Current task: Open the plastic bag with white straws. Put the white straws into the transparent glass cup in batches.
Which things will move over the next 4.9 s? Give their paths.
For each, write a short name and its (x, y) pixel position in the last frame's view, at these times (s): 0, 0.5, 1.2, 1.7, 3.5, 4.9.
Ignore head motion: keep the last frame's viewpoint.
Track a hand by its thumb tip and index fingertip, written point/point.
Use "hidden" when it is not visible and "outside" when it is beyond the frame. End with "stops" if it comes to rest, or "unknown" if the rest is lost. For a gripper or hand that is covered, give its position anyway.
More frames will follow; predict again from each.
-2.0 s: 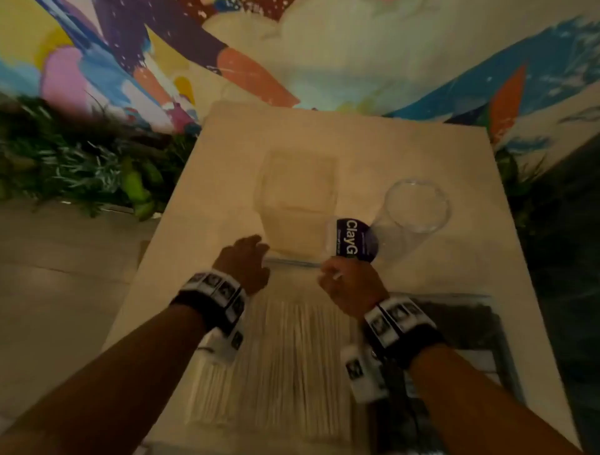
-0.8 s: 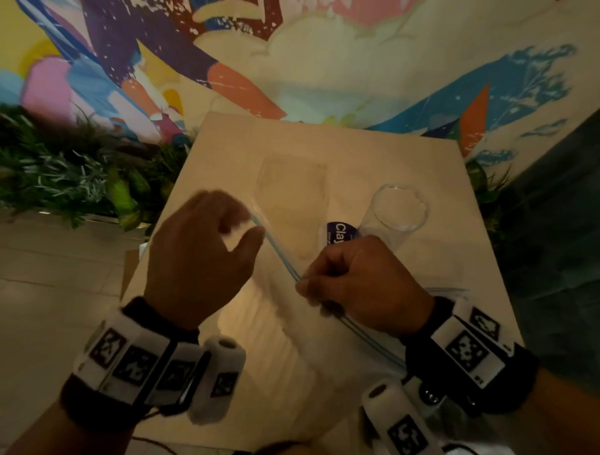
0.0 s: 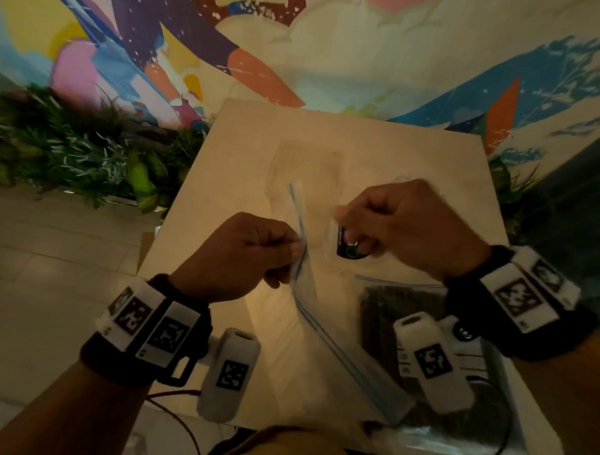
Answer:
clear zip bag of white straws: (314, 338) (307, 331) (307, 325) (300, 300) hidden hidden
left hand: (301, 245)/(301, 262) (309, 217)/(304, 245) (296, 214)/(299, 234) (280, 236)/(280, 247) unknown
right hand: (336, 208)/(343, 227) (300, 223)/(297, 239) (305, 234)/(302, 245) (338, 228)/(334, 242) unknown

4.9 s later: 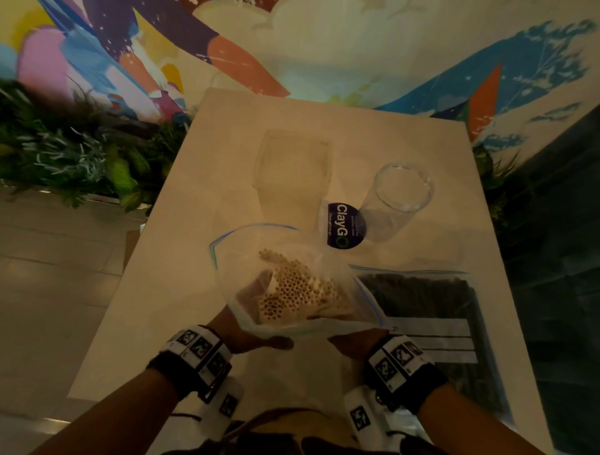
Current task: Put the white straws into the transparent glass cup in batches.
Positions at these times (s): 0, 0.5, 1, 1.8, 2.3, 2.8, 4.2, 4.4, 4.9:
clear zip bag of white straws: hidden hidden (293, 305) (295, 295) (289, 300) (290, 304) (283, 295) (280, 296) (284, 299)
bunch of white straws: hidden hidden hidden hidden hidden hidden (331, 285) (336, 279) (345, 293)

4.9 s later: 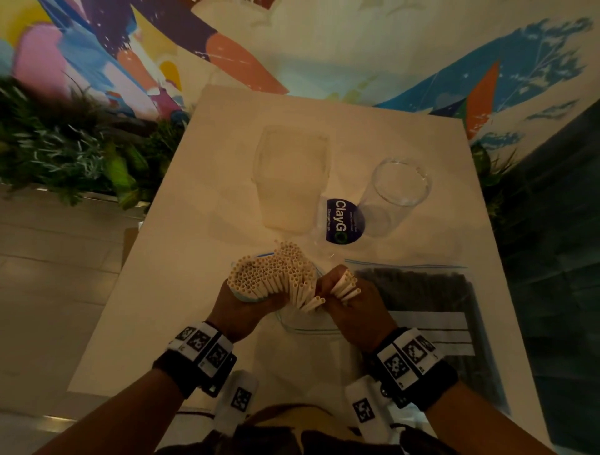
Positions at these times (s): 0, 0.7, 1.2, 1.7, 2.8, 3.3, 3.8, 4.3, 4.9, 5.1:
clear zip bag of white straws: (283, 293) (292, 291) (290, 288) (291, 289) (290, 289) (284, 285) stops
bunch of white straws: (344, 286) (403, 225) (494, 118) (413, 180) (394, 189) stops
bunch of white straws: hidden hidden hidden hidden hidden hidden (315, 272) (342, 263) (344, 279) (362, 259)
left hand: (285, 293)/(275, 261) (283, 291)/(282, 258) (285, 291)/(279, 255) (284, 289)/(276, 259) (281, 291)/(278, 261) (284, 291)/(278, 260) (298, 297)/(286, 255) (287, 283)/(273, 254) stops
right hand: (318, 292)/(321, 294) (375, 208)/(369, 210) (514, 51)/(480, 90) (410, 135)/(405, 154) (425, 147)/(459, 129) (319, 316)/(318, 255) (299, 276)/(299, 272) (328, 261)/(324, 261) (317, 285)/(327, 290) (329, 263)/(341, 267)

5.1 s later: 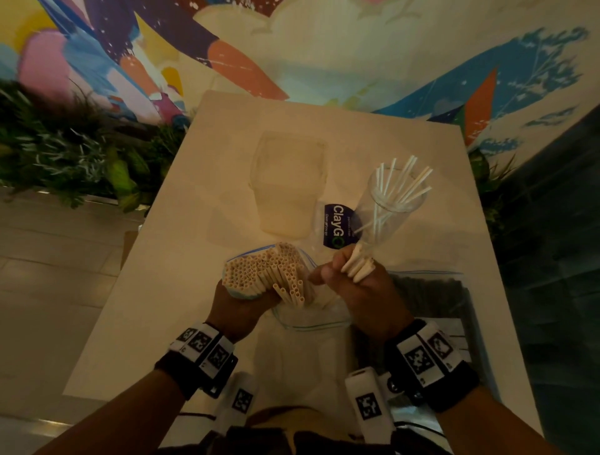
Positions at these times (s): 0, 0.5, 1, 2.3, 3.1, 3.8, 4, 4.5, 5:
clear zip bag of white straws: (281, 286) (282, 288) (282, 288) (283, 288) (282, 286) (273, 279) stops
bunch of white straws: (357, 265) (461, 175) (418, 165) (395, 192) hidden hidden hidden hidden hidden
bunch of white straws: hidden hidden hidden hidden hidden (312, 272) (333, 257) (313, 278) (328, 258)
left hand: (283, 292)/(272, 258) (282, 295)/(271, 262) (281, 293)/(270, 261) (278, 290)/(267, 259) (279, 286)/(268, 256) (291, 292)/(275, 253) (278, 280)/(266, 250) stops
right hand: (324, 268)/(336, 272) (449, 139)/(487, 131) (412, 149)/(422, 143) (444, 126)/(432, 119) (418, 146)/(444, 125) (297, 275)/(293, 270) (321, 255)/(315, 254) (287, 296)/(291, 261) (312, 257)/(306, 251)

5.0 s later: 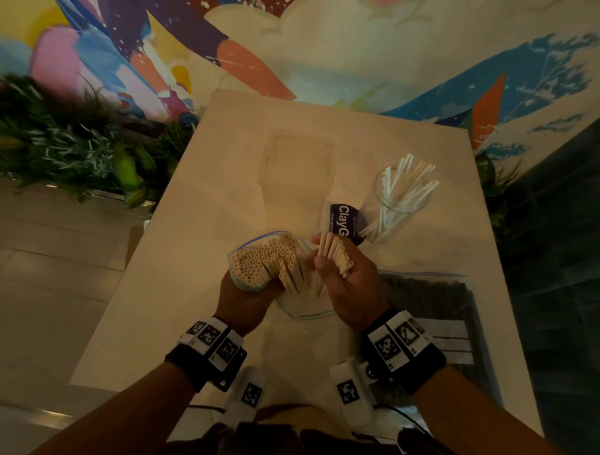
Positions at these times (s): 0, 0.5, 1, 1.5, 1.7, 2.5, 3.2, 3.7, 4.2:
bunch of white straws: (335, 256) (338, 281) (426, 218) (492, 134) (454, 155) (412, 184) hidden hidden hidden
left hand: (286, 278)/(273, 248) (285, 279)/(275, 249) (283, 276)/(274, 248) (283, 280)/(270, 256) (282, 280)/(271, 255) (282, 279)/(273, 251) (281, 277)/(269, 249) (287, 278)/(276, 250) (298, 298)/(282, 247)
right hand: (318, 255)/(312, 249) (309, 284)/(326, 287) (414, 171)/(434, 186) (529, 50)/(494, 103) (479, 86)/(466, 107) (449, 127)/(426, 149) (406, 149)/(428, 126) (297, 293)/(292, 244) (294, 276)/(290, 259)

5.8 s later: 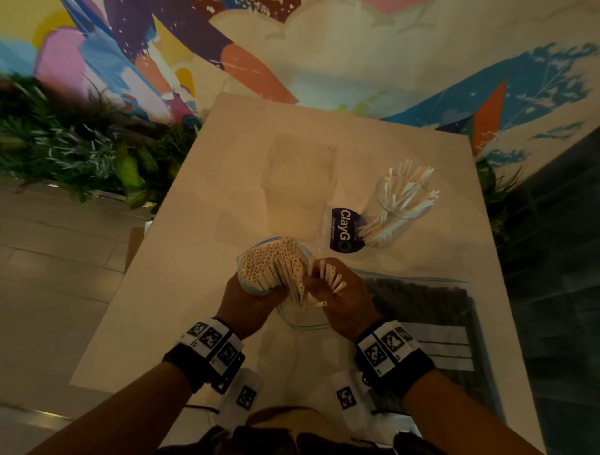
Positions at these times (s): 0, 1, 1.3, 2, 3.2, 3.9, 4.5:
bunch of white straws: (329, 278) (421, 197) (460, 163) (405, 194) hidden hidden hidden

